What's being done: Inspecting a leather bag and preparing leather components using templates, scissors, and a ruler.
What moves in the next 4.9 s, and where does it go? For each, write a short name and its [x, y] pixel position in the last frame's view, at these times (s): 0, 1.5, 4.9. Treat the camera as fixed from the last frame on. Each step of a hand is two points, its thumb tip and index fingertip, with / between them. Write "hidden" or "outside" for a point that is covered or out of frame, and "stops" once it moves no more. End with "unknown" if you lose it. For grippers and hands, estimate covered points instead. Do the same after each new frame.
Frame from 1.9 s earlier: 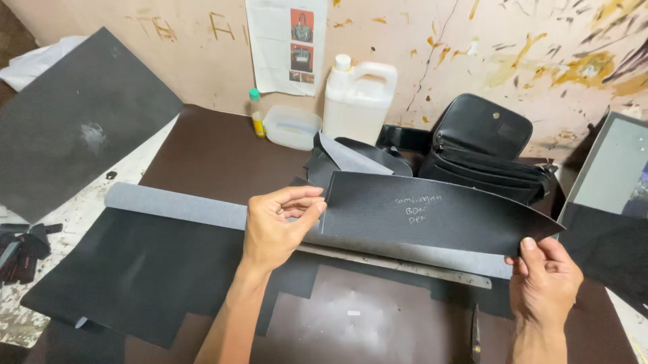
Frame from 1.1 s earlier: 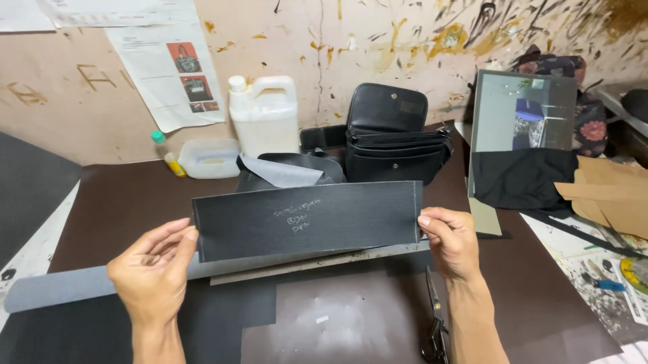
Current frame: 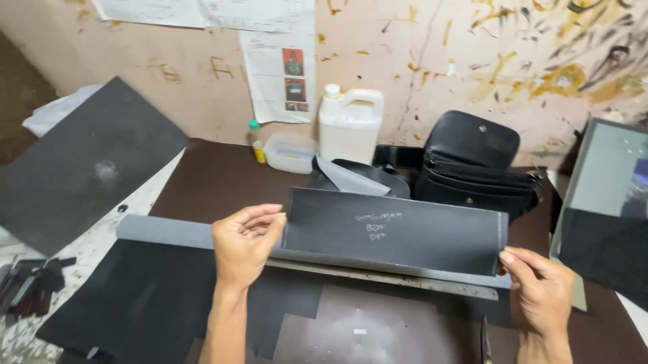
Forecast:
black rectangular leather piece with white writing: [393, 232] [395, 235] [491, 334]
right hand: [501, 253]/[503, 249] [506, 258]/[507, 252] outside

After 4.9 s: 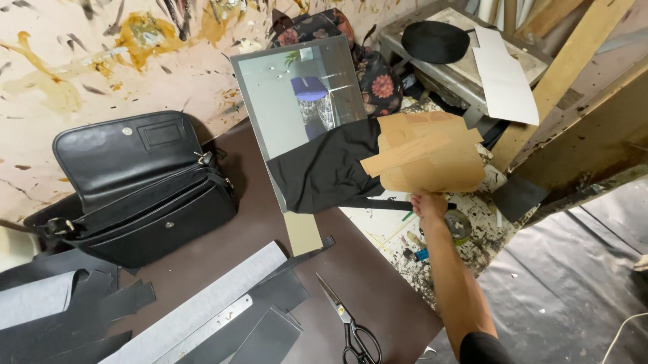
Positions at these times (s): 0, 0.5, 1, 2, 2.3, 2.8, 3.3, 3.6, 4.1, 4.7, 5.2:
black rectangular leather piece with white writing: [263, 344] [263, 344] outside outside stops
rectangular tan cardboard template: [430, 174] [447, 159] [420, 212] [210, 291] [213, 282] [234, 312] [145, 342] [180, 310] [184, 261] [196, 240] [201, 238]
right hand: [421, 187]/[419, 192] [471, 174]/[465, 181] [478, 246]/[480, 251] [319, 261]/[318, 266] [334, 238]/[334, 236] outside/[267, 345] [275, 321]/[283, 306] [271, 272]/[278, 276] [297, 228]/[307, 239] [303, 217]/[310, 205] [311, 214]/[330, 202]

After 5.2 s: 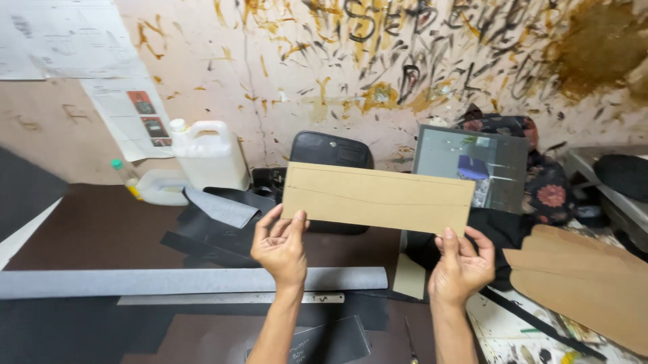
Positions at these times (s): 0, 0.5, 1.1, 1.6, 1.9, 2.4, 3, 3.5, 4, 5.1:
rectangular tan cardboard template: [378, 199] [359, 199] [360, 201] [369, 204] [373, 203] [373, 205] [374, 205] [368, 207] [305, 214] [320, 223]
left hand: [300, 214]/[280, 207] [295, 213]/[267, 215] [294, 215]/[266, 218] [297, 216]/[269, 220] [296, 218]/[270, 222] [297, 220]/[270, 224] [297, 220]/[270, 224] [316, 228]/[299, 224] [371, 256]/[376, 253] [326, 244]/[331, 259]
right hand: [449, 230]/[467, 230] [440, 230]/[461, 234] [438, 230]/[458, 235] [441, 233]/[463, 236] [443, 233]/[461, 238] [442, 235]/[461, 239] [442, 235]/[461, 240] [425, 237]/[446, 232] [378, 268]/[372, 252] [403, 249]/[399, 252]

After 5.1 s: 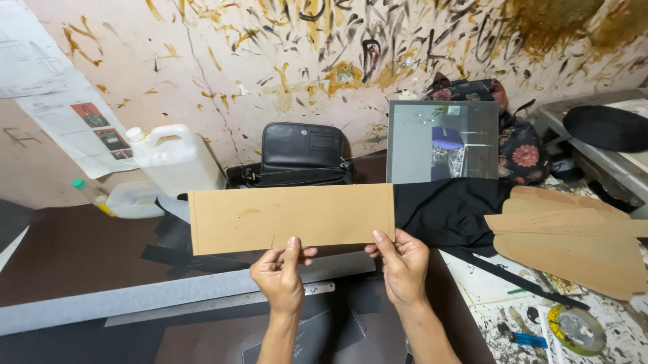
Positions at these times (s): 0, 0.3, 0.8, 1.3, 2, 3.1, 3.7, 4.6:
rectangular tan cardboard template: [293, 217] [314, 236] [322, 329] [329, 339] stops
black leather flap bag: [302, 164] [302, 164] [302, 164] [302, 164] [283, 141] [310, 205] [313, 209] [311, 200]
left hand: [295, 240]/[303, 254] [258, 259]/[260, 267] [271, 351]/[265, 347] [257, 230]/[241, 223] [263, 176]/[257, 170] [291, 247]/[266, 226] [284, 273]/[251, 249] [285, 252]/[272, 247]
right hand: [375, 233]/[373, 236] [385, 252]/[383, 252] [366, 322]/[365, 327] [355, 227]/[365, 214] [341, 186]/[355, 175] [359, 244]/[387, 224] [305, 242]/[308, 224] [310, 223]/[305, 202]

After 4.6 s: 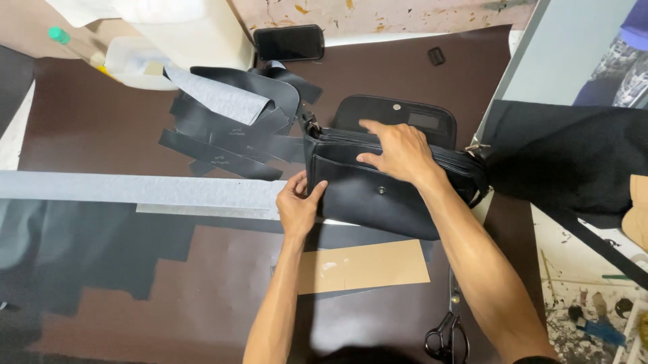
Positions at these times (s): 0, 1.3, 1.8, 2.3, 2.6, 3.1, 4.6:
black leather flap bag: [390, 172] [389, 159] [389, 162] [390, 161] [389, 158] [384, 94] [378, 85]
left hand: [327, 184]/[310, 171] [317, 180]/[316, 167] [316, 183]/[316, 171] [316, 184]/[305, 164] [318, 182]/[315, 164] [316, 118]/[314, 97] [298, 288]/[290, 276]
right hand: [366, 157]/[364, 124] [448, 202]/[463, 173] [446, 207]/[462, 182] [447, 208]/[480, 184] [445, 199]/[451, 184] [438, 122]/[454, 96] [428, 281]/[430, 268]

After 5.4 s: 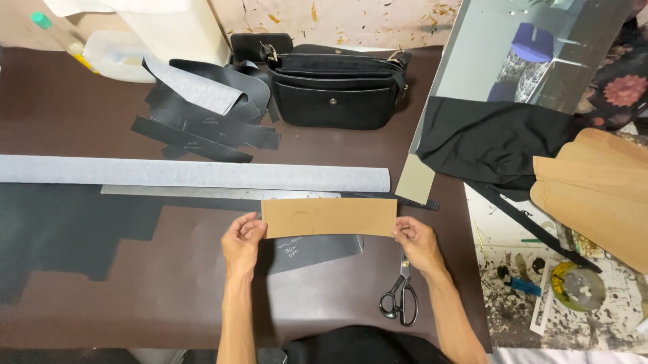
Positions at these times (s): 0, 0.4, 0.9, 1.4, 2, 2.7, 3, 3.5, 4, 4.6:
rectangular tan cardboard template: [329, 216] [332, 206] [325, 205] [353, 179] [344, 109] [340, 94] [336, 92] [334, 93] [326, 107] [290, 166]
left hand: [264, 227]/[255, 215] [262, 210]/[251, 197] [312, 200]/[322, 169] [293, 192]/[286, 167] [278, 108]/[274, 99] [276, 90]/[269, 81] [277, 87]/[270, 79] [278, 88]/[271, 79] [267, 107]/[252, 96] [348, 187]/[340, 175]
right hand: [395, 233]/[394, 223] [395, 226]/[396, 218] [376, 219]/[388, 194] [405, 176]/[408, 169] [392, 129]/[397, 126] [394, 109]/[398, 106] [392, 107]/[396, 105] [391, 105]/[394, 104] [391, 122]/[390, 121] [381, 217]/[384, 219]

